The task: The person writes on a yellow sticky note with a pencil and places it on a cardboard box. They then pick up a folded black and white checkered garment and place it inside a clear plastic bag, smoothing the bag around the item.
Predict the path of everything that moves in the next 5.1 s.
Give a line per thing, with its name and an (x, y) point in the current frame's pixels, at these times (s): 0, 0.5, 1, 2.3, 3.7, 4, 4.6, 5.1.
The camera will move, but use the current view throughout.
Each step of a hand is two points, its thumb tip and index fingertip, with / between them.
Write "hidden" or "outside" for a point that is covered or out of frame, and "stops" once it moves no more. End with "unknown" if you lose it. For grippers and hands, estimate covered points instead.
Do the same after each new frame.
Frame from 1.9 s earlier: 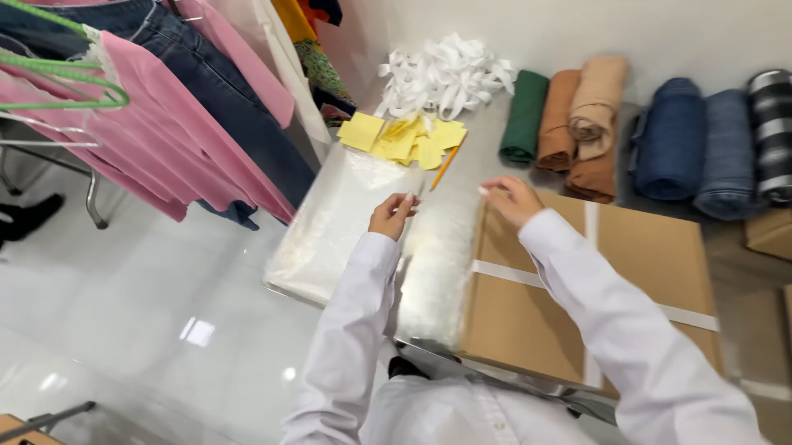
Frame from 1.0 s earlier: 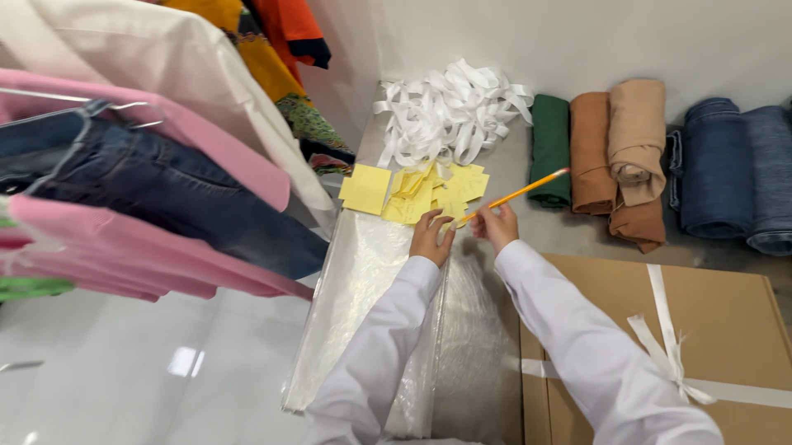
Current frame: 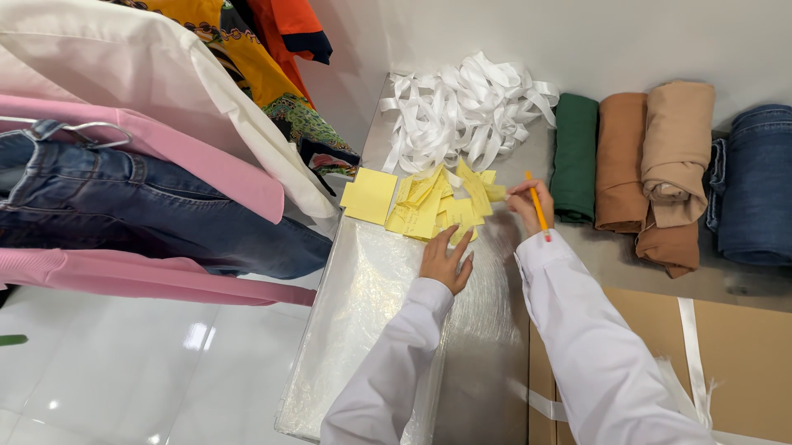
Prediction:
orange pencil: (538, 208) (512, 223) (531, 210) (526, 214) (575, 207) (538, 218) outside outside
yellow sticky note: hidden hidden hidden (479, 226) (557, 199) (488, 220) (469, 322) (659, 436)
left hand: (472, 253)/(472, 231) (469, 254)/(464, 229) (467, 252)/(453, 226) (482, 263)/(483, 257) (484, 258)/(491, 245) (471, 258)/(472, 241) (456, 332)/(453, 294) outside/(642, 398)
right hand: (507, 198)/(518, 188) (475, 228)/(480, 212) (494, 208)/(499, 194) (483, 209)/(501, 202) (549, 184)/(540, 174) (510, 194)/(513, 187) (486, 299)/(492, 306) outside

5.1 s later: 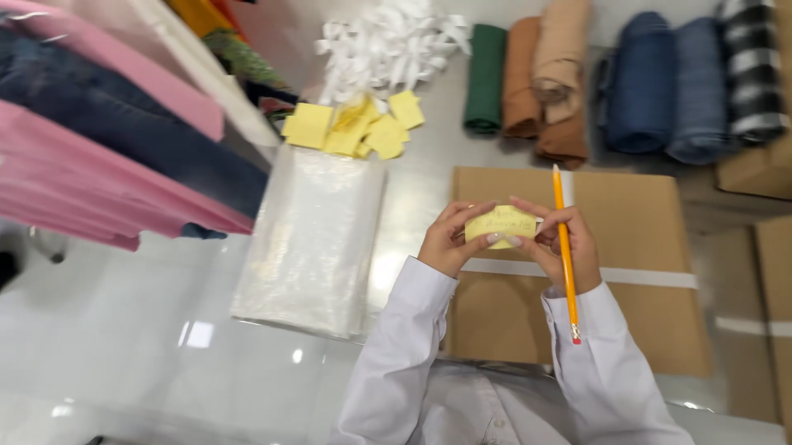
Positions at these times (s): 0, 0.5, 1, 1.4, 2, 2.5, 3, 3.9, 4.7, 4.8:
orange pencil: (566, 253) (728, 295) (752, 276) (752, 273) (779, 281) outside outside (745, 289) stops
yellow sticky note: (500, 226) (647, 260) (664, 253) (671, 250) (692, 252) (689, 257) (692, 257) (681, 258) (657, 255) (657, 255)
left hand: (497, 240)/(491, 205) (640, 266)/(637, 246) (669, 258)/(658, 248) (671, 253)/(660, 247) (679, 244)/(668, 234) (665, 247)/(661, 242) (664, 247)/(664, 241) (673, 246)/(666, 248) (655, 248)/(650, 246) (647, 247)/(644, 243)
right hand: (515, 241)/(543, 227) (668, 268)/(698, 266) (694, 246)/(716, 246) (693, 239)/(721, 244) (716, 240)/(748, 252) (722, 244)/(760, 258) (741, 243)/(761, 254) (690, 251)/(722, 266) stops

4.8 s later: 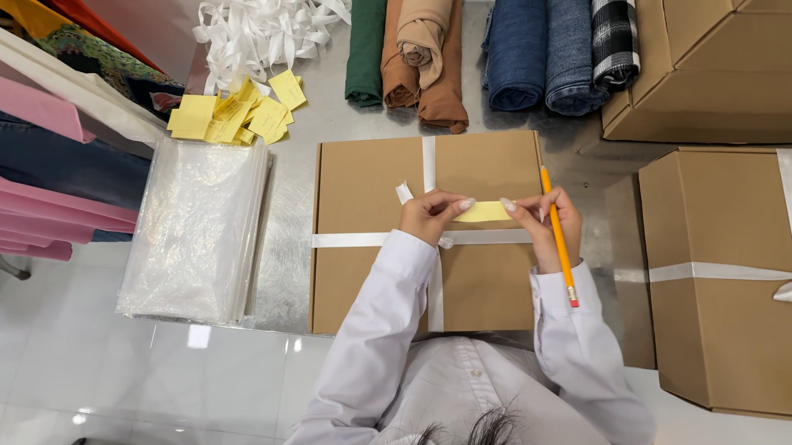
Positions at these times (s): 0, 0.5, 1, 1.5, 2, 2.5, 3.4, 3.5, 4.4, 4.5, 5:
orange pencil: (558, 235) (564, 238) (569, 249) (564, 252) (557, 254) (556, 253) (527, 233) (540, 233) (530, 223) (535, 224) (627, 256)
yellow sticky note: (484, 211) (490, 211) (505, 231) stops
left hand: (472, 204)/(471, 201) (459, 204)/(462, 192) (458, 229)/(461, 217) (470, 244)/(472, 240) (472, 245)/(471, 236) (481, 252)/(485, 245) (486, 259)/(485, 240) (480, 259)/(486, 239) (486, 257)/(489, 245) (485, 257)/(487, 248) (479, 260)/(488, 239)
right hand: (509, 202)/(543, 212) (516, 206)/(550, 218) (527, 222)/(555, 230) (527, 227)/(552, 233) (526, 228)/(548, 235) (526, 230)/(547, 237) (500, 227)/(527, 221) (512, 227)/(543, 221) (496, 226)/(533, 215) (508, 223)/(539, 218) (637, 218)/(596, 233)

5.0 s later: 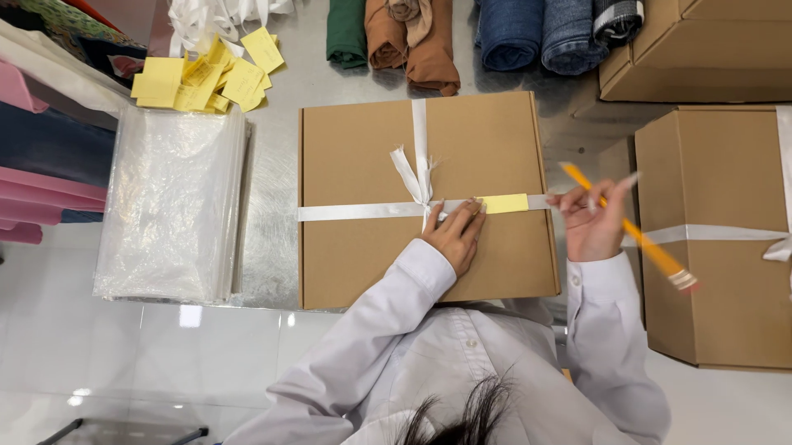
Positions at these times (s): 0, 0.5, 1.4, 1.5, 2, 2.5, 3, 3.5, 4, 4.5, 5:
orange pencil: (627, 226) (599, 190) (574, 193) (572, 194) (567, 197) (565, 199) (571, 196) (569, 197) (576, 196) (573, 196) (582, 199)
right hand: (640, 187)/(596, 203) (549, 177)/(565, 197) (508, 178)/(519, 200) (506, 179)/(518, 201) (499, 180)/(513, 200) (503, 182)/(513, 201) (506, 185)/(516, 203) (507, 186)/(516, 203) (513, 188)/(521, 203) (512, 187)/(521, 201) (521, 184)/(526, 200)

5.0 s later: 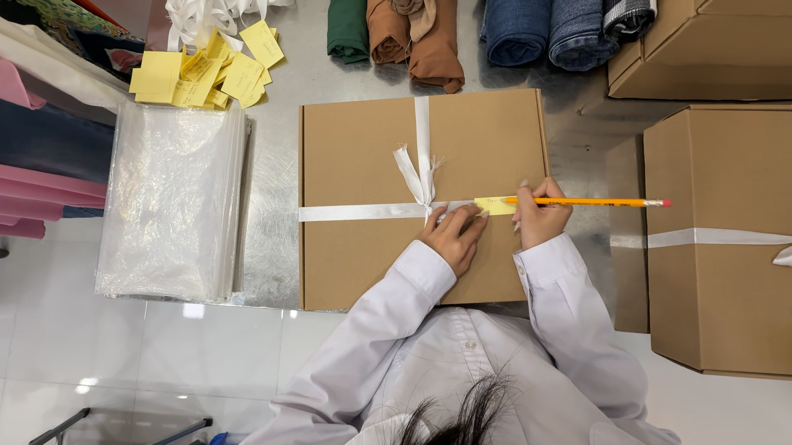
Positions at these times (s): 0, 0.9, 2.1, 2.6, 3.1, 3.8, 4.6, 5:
orange pencil: (585, 201) (597, 216) (588, 217) (580, 219) (584, 218) (589, 218) stops
left hand: (475, 235)/(485, 219) (483, 234)/(489, 215) (498, 233)/(503, 214) stops

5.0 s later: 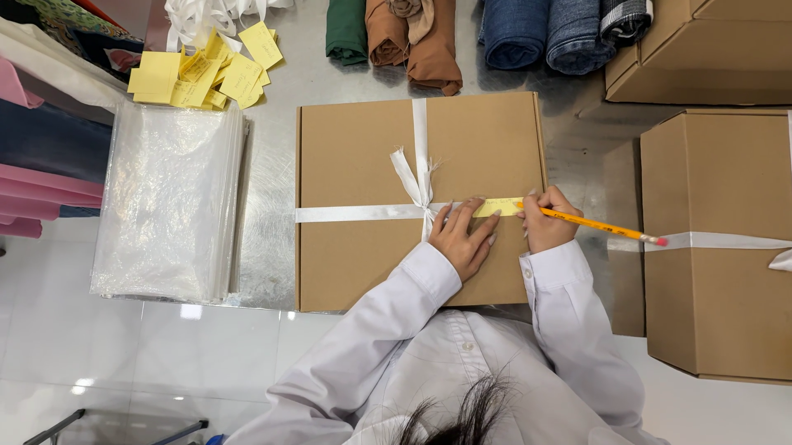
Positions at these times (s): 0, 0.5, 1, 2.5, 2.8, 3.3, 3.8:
orange pencil: (589, 222) (590, 226) (596, 226) (564, 224) (564, 224) (571, 225) (571, 223)
right hand: (529, 197)/(530, 213) (533, 197)/(533, 214) (537, 197)/(537, 212) (508, 203)/(513, 219) stops

